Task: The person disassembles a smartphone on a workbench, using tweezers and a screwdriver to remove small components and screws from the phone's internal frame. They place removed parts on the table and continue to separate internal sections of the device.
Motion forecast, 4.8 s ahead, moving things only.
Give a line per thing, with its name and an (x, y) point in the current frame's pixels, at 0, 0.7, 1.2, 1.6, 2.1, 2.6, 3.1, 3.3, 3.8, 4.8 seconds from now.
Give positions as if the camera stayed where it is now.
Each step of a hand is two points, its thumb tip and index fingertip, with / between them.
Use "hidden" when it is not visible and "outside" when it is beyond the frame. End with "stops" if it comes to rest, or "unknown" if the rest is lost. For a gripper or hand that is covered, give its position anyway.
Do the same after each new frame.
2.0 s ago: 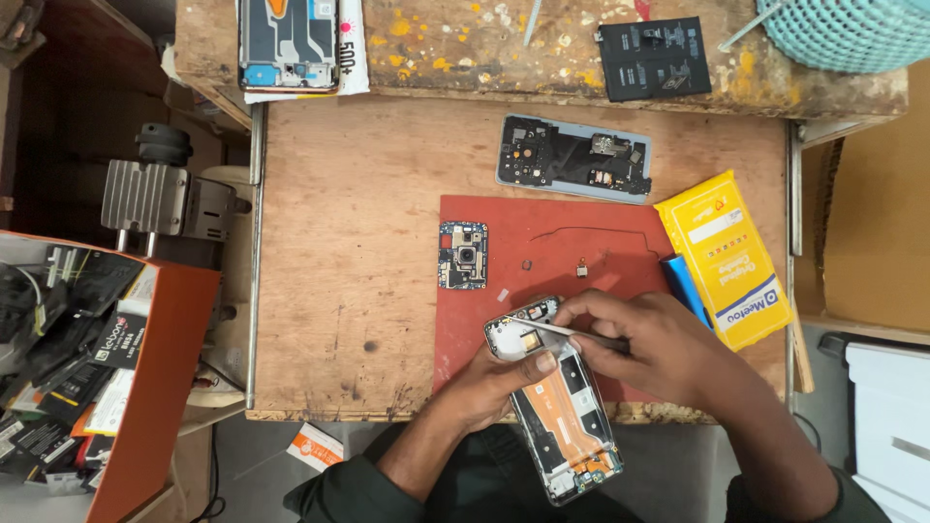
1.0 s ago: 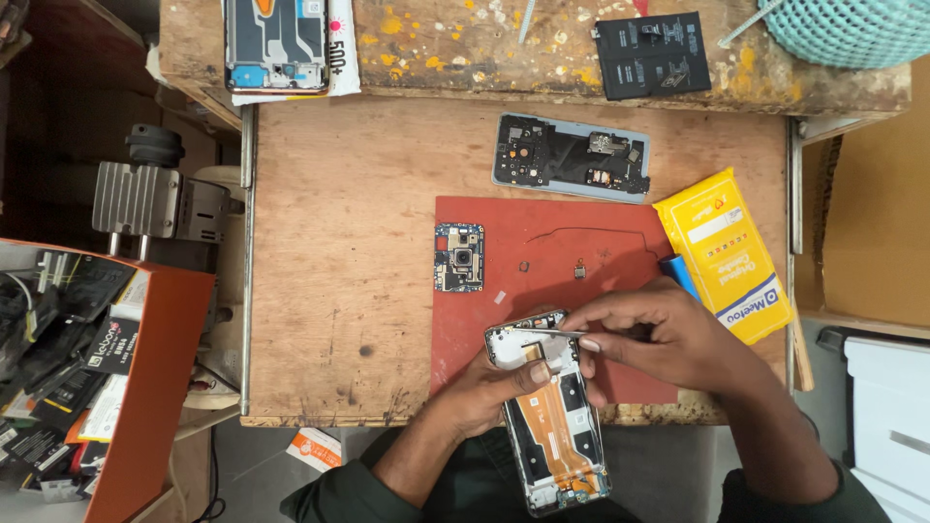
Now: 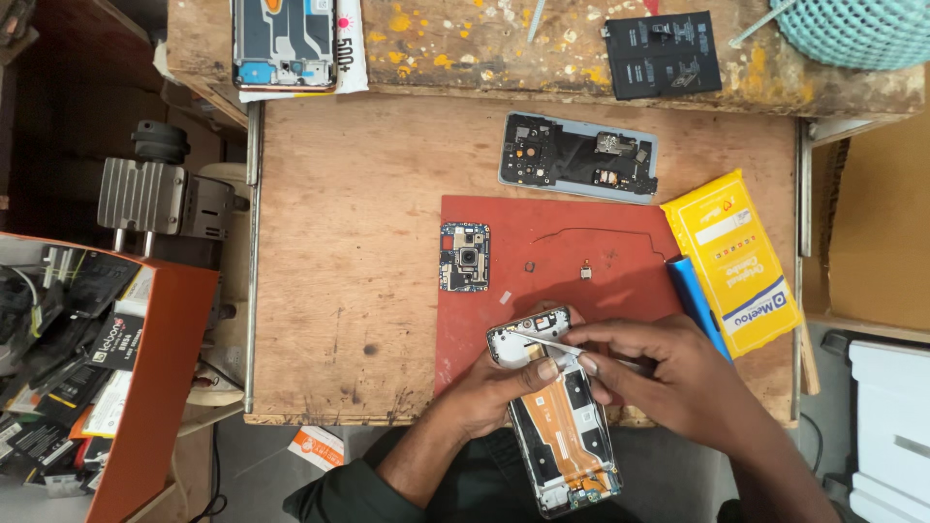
metal tweezers: (574, 350) (575, 355) (576, 349) (576, 355) (577, 353) (578, 351) (596, 357) (612, 363) (602, 360) (545, 394)
left hand: (551, 366)/(572, 324) (556, 370)/(571, 322) (558, 381)/(572, 332) (558, 374)/(573, 324) (568, 384)/(579, 323) (566, 387)/(574, 319) (489, 323)/(577, 320) (471, 314)/(576, 321) (477, 310)/(576, 328) (468, 318)/(576, 321)
right hand: (588, 365)/(566, 337) (585, 374)/(562, 340) (598, 356)/(571, 349) (592, 369)/(572, 349) (599, 358)/(573, 351) (599, 351)/(568, 351) (621, 367)/(596, 353) (629, 374)/(600, 361) (620, 372)/(592, 352) (560, 400)/(549, 364)

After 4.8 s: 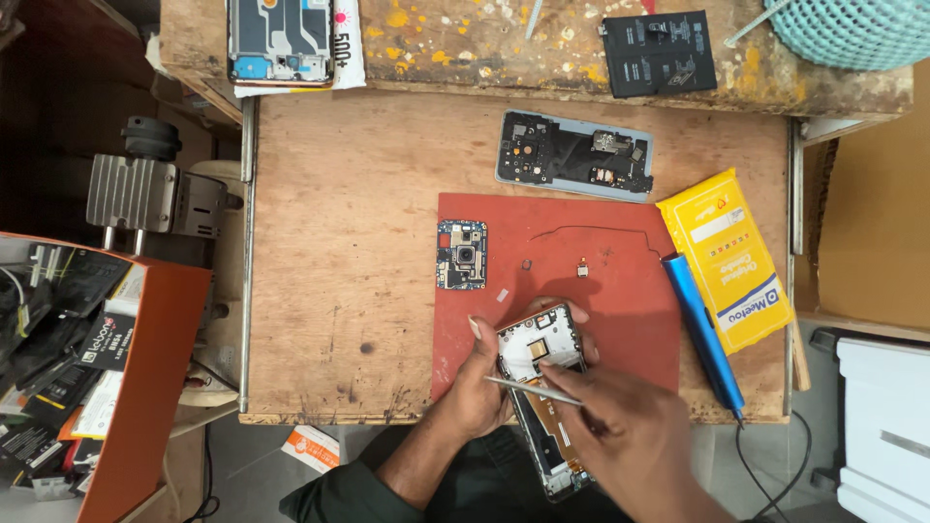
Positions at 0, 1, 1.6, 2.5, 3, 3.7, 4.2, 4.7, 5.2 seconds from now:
phone frame with orange flex cable: (549, 400) (547, 382) (541, 374) (543, 367) stops
metal tweezers: (543, 392) (603, 383) (664, 422) (625, 478) (654, 485) (642, 485) (641, 479) stops
tiny black and gold phone component: hidden hidden hidden (605, 457) (623, 489) (610, 476) (611, 470) (608, 467) (603, 454)
left hand: (467, 315)/(575, 319) (477, 344)/(552, 303) (499, 350)/(485, 295) (599, 465)/(596, 448) (604, 485)/(601, 473) (606, 481)/(597, 462) (594, 472)/(596, 456) (589, 465)/(596, 452) (592, 468)/(586, 446)
right hand: (558, 398)/(547, 362) (591, 391)/(590, 371) (631, 430)/(631, 406) (630, 458)/(629, 442) (636, 474)/(633, 445) (635, 479)/(629, 450) (633, 479)/(630, 448) (640, 476)/(632, 448) (636, 468)/(632, 442)

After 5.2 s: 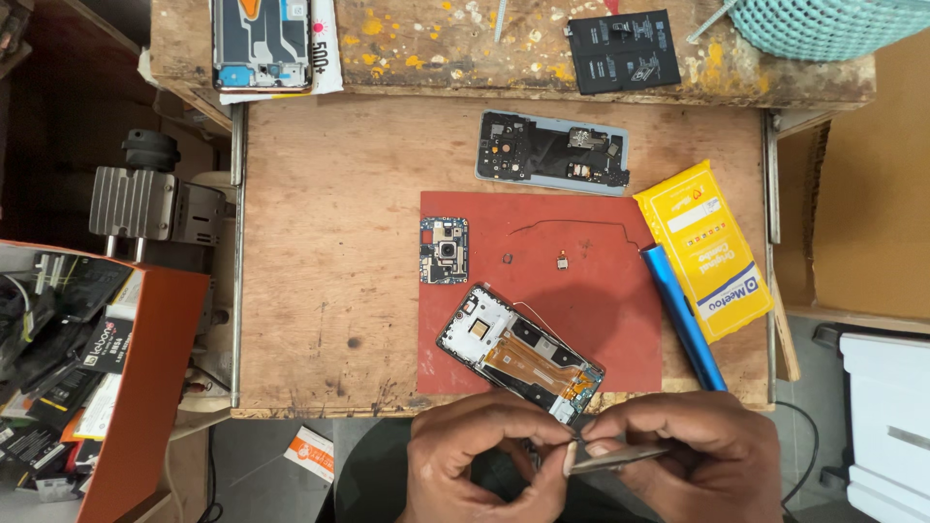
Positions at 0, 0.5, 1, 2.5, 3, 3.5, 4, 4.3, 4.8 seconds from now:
metal tweezers: (619, 459) (606, 452) (611, 468) (566, 293) (547, 293) (586, 317) (579, 333) (579, 331) (578, 325)
tiny black and gold phone component: (577, 437) (568, 433) (571, 431) hidden hidden (524, 282) stops
left hand: (566, 452)/(558, 429) (557, 441)/(550, 427) (559, 436)/(554, 426) (466, 360)/(460, 341) (484, 369)/(452, 305) (492, 381)/(464, 309) (541, 438)/(505, 344) (543, 442)/(513, 351) (535, 435)/(484, 337)
right hand: (616, 454)/(610, 429) (604, 462)/(597, 426) (592, 428)/(606, 413) (563, 299)/(561, 282) (554, 300)/(547, 278) (588, 334)/(589, 321) (577, 338)/(574, 316) (579, 339)/(574, 318) (580, 333)/(576, 309)

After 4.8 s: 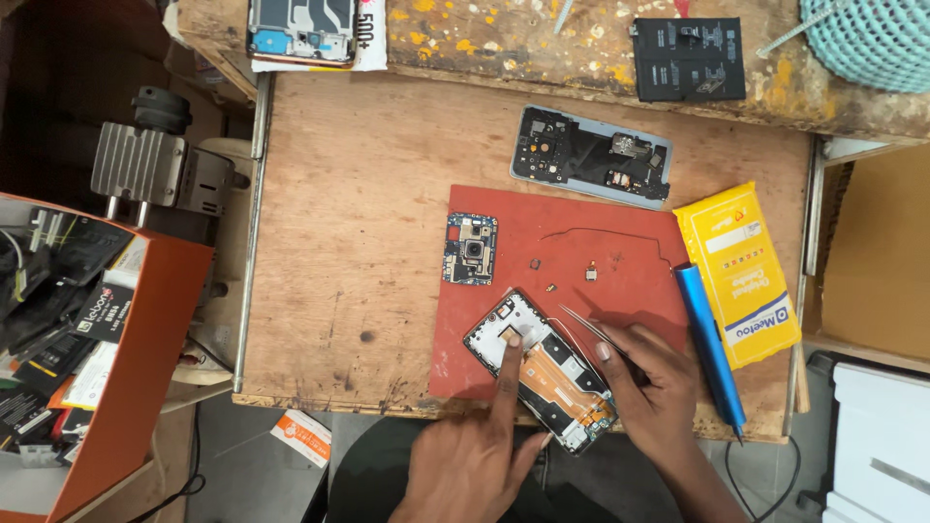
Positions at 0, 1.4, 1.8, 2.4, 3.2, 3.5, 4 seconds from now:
metal tweezers: (600, 336) (600, 334) (600, 335) (636, 339) (626, 350) stops
left hand: (545, 442)/(501, 338) (541, 438)/(511, 338) (533, 432)/(529, 349) (522, 413)/(477, 326) (486, 387)/(474, 328) (490, 392)/(475, 327) (491, 393)/(478, 326)
right hand: (601, 344)/(599, 320) (600, 341)/(599, 317) (600, 342)/(596, 318) (615, 342)/(619, 328) (565, 412)/(578, 332) (568, 412)/(581, 333) (563, 410)/(585, 331)

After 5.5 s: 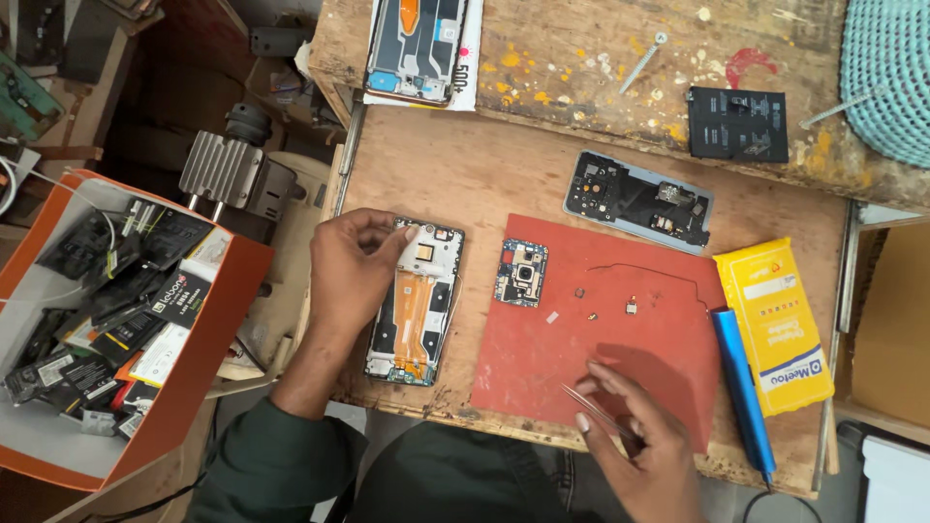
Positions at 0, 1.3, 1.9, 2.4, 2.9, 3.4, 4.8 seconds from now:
metal tweezers: (602, 414) (663, 379) (668, 371) (675, 375) (675, 375) (675, 375) hidden
phone frame with blue film patches: (416, 36) (434, 16) outside (411, 2) outside outside (588, 391)
white packet printed 500+: (432, 48) (432, 48) (432, 48) (432, 48) (432, 48) (453, 15) (603, 384)
yellow Meetoo packet: (775, 327) (775, 327) (775, 327) (775, 327) (777, 324) (794, 311) (786, 308)
left hand: (410, 229)/(399, 226) (470, 47)/outside (447, 27)/outside (428, 19)/outside (441, 22)/outside (444, 22)/outside (552, 418)/(512, 309)
right hand: (588, 421)/(597, 366) (679, 395)/(684, 376) (681, 386)/(692, 363) (779, 383)/(807, 360) (782, 350)/(816, 349) (804, 343)/(872, 311) (632, 416)/(633, 358)

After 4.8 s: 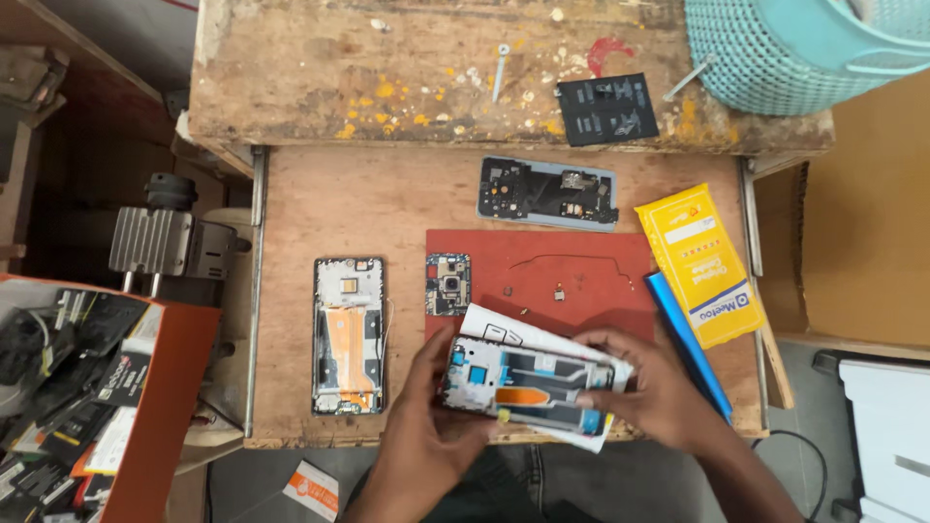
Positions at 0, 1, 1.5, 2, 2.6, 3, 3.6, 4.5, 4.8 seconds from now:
metal tweezers: hidden (617, 318) (545, 408) (521, 407) stops
left hand: (494, 423)/(442, 325) (466, 435)/(460, 332) (463, 439)/(445, 364) (463, 433)/(447, 371) (462, 421)/(459, 389) (464, 417)/(461, 390) (466, 415)/(463, 389) (463, 422)/(464, 394) (456, 425)/(461, 395)
right hand: (577, 402)/(571, 345) (616, 330)/(625, 320) (546, 418)/(539, 399) (523, 417)/(518, 400) (518, 418)/(512, 399) stops

